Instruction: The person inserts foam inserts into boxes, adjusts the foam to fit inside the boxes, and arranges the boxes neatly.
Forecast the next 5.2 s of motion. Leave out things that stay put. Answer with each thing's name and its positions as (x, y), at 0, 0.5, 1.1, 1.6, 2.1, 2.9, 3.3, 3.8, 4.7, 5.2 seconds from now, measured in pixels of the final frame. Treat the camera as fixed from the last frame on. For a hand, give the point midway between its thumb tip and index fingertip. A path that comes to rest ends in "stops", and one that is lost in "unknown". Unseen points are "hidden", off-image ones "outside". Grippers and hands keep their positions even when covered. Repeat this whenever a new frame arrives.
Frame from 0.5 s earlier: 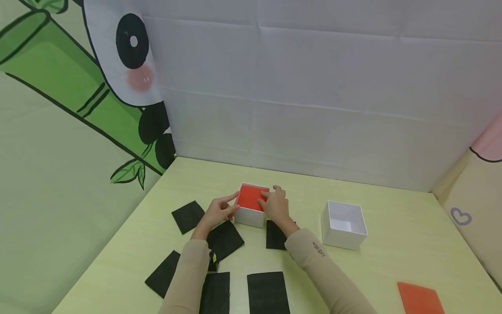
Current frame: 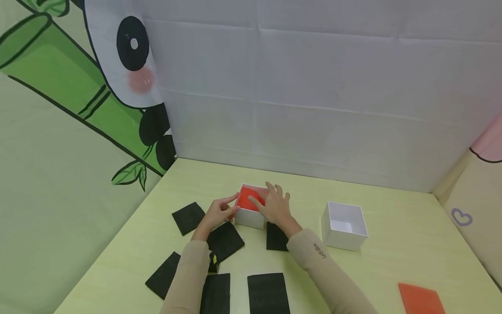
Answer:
right hand: (246, 196) (237, 201) (236, 205) (234, 206) (237, 211) (247, 215) (252, 222) (267, 230) (309, 244) (340, 255)

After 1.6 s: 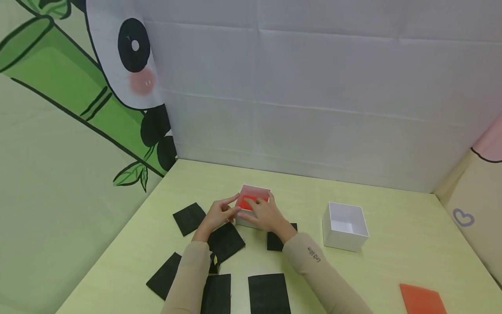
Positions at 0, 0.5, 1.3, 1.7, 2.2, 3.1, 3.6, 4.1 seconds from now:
right hand: (235, 207) (238, 212) (248, 216) (253, 222) (268, 230) (310, 245) (341, 256) (366, 267)

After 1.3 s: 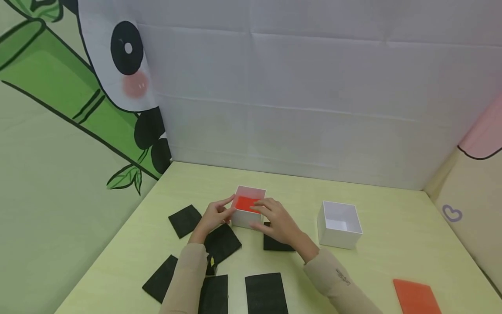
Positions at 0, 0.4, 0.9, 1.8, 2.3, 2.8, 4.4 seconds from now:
right hand: (243, 217) (248, 223) (263, 231) (304, 244) (334, 254) (358, 265) unknown

